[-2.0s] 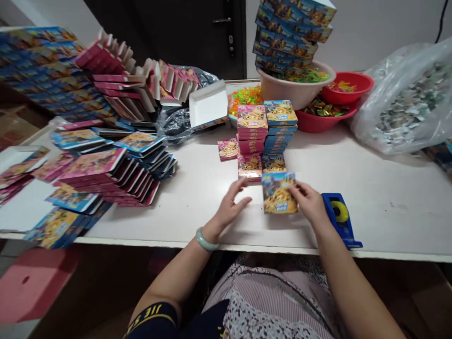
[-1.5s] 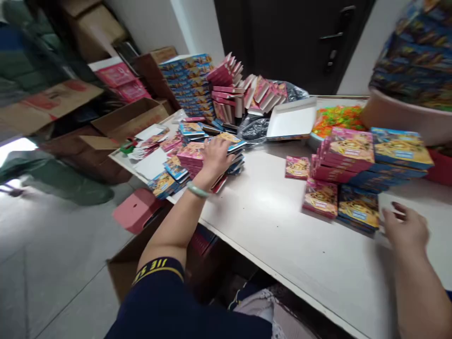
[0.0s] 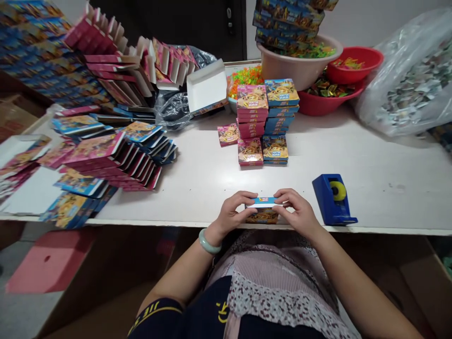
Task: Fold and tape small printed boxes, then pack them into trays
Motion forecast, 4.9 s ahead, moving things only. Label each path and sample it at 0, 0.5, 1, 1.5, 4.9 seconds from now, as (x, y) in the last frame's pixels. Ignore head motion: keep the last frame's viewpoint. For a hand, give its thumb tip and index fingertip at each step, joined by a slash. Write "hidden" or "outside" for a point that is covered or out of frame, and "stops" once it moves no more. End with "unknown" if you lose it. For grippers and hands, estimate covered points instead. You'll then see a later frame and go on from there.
small blue printed box: (263, 209) (263, 210) (274, 200) (274, 199) (277, 144)
small pink printed box: (92, 149) (92, 149) hidden hidden (268, 210)
left hand: (255, 208)/(255, 203) (251, 213)/(258, 208) (264, 202)/(269, 197) (265, 199)/(270, 193) (249, 206)/(253, 198)
right hand: (273, 204)/(273, 202) (276, 212)/(271, 210) (358, 211)/(353, 206) (353, 217)/(348, 220) unknown

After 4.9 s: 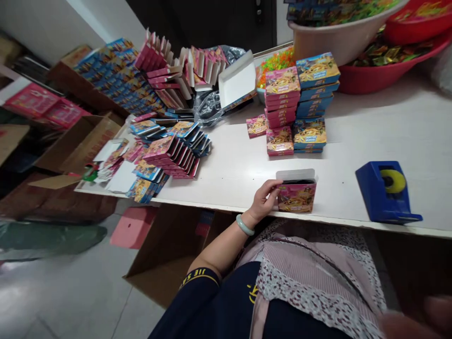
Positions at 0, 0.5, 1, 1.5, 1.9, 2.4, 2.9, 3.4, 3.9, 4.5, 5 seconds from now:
small pink printed box: (296, 195) (293, 193) (295, 194) (296, 193) (295, 195) (295, 194) (308, 185) (309, 183) (307, 188) (274, 135) (274, 134)
left hand: (275, 189)/(280, 182) (275, 190)/(281, 183) (278, 188)/(284, 184) (282, 189)/(287, 181) (290, 185)/(288, 185) (283, 194)/(288, 190) (292, 185)/(299, 181) (291, 184)/(298, 178) (296, 190)/(312, 177) (263, 126)/(259, 123) (201, 141)/(185, 127)

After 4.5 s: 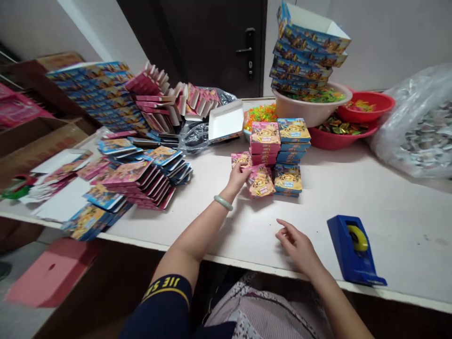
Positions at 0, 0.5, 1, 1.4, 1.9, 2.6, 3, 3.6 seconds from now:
small pink printed box: (127, 172) (127, 172) (120, 187) (267, 246) (274, 249) (274, 256) (286, 247) (285, 242)
left hand: (250, 169)/(247, 165) (185, 179)/(172, 164) (106, 193)/(118, 189) (252, 230)/(255, 220) (260, 234)/(264, 227) (261, 255)/(271, 253) (272, 245)/(278, 241) (274, 241)/(281, 236)
right hand: (279, 234)/(276, 223) (283, 246)/(281, 240) (271, 251)/(270, 234) (279, 239)/(284, 224) (292, 238)/(291, 228) (288, 259)/(280, 252) (376, 275)/(367, 261) (381, 277)/(370, 274)

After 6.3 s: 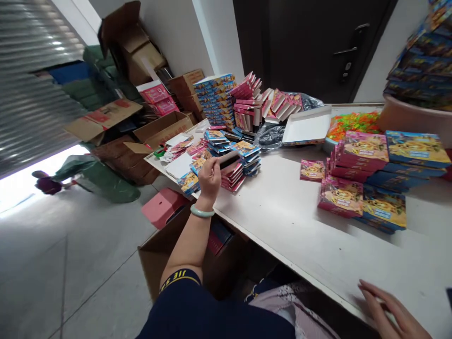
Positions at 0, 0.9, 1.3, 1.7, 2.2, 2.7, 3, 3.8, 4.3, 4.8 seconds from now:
small pink printed box: (227, 162) (366, 272) (367, 273) (363, 270) (392, 272) (390, 275) (401, 286) (347, 184) (352, 183) (352, 183)
small blue printed box: (245, 148) (245, 148) (245, 148) (245, 148) (245, 148) (245, 148) (245, 148) (245, 148) (246, 147) (341, 248)
left hand: (218, 163)/(222, 161) (345, 245)/(350, 238) (357, 257)/(358, 259) (350, 260)/(358, 253) (361, 257)/(374, 255) (364, 261)/(379, 260) (373, 272)/(408, 271) (331, 167)/(324, 164) (247, 154)/(247, 152) (325, 220)/(329, 218)
right hand: (363, 295)/(358, 284) (399, 272)/(396, 260) (392, 275)/(388, 275) (390, 288)/(385, 275) outside outside (407, 287)/(390, 265) (343, 205)/(337, 193) (332, 226)/(324, 213) (359, 247)/(369, 237)

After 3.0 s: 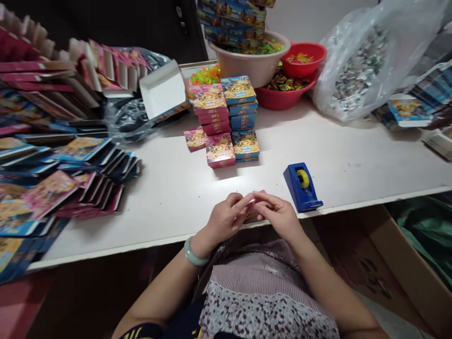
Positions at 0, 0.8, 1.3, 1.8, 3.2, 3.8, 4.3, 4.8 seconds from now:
small pink printed box: (255, 206) (216, 149) stops
small blue printed box: (79, 149) (79, 149) (79, 159) (221, 208) (242, 214) (253, 202) (255, 203) (251, 203)
left hand: (244, 208)/(253, 194) (196, 139)/(191, 139) (85, 169)/(85, 166) (199, 195)/(204, 189) (233, 213)/(234, 207) (238, 201)/(243, 197) (245, 204)/(247, 201) (244, 204)/(253, 195)
right hand: (254, 206)/(250, 196) (219, 168)/(212, 161) (214, 193)/(203, 186) (233, 196)/(237, 183) (260, 213)/(256, 203) (317, 199)/(312, 199) (299, 214)/(295, 216) (255, 199)/(258, 186)

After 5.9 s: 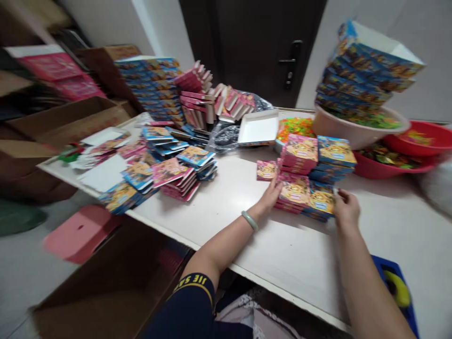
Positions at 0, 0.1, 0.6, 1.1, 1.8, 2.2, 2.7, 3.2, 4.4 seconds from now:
small blue printed box: (196, 155) (196, 155) (195, 155) (297, 255) (309, 273) (312, 280) (317, 287) (319, 272) (338, 285)
left hand: (284, 183)/(282, 175) (277, 182)/(272, 170) (192, 161)/(197, 161) (280, 236)/(280, 222) (292, 250)/(296, 240) (307, 267)/(305, 264) (297, 287)/(311, 289) (305, 265)/(314, 263) (320, 277)/(331, 277)
right hand: (335, 195)/(336, 191) (335, 198)/(335, 193) (319, 211)/(322, 200) (303, 255)/(316, 238) (333, 266)/(333, 259) (330, 277)/(329, 273) (331, 297)/(323, 292) outside/(427, 331) (381, 333)/(366, 322)

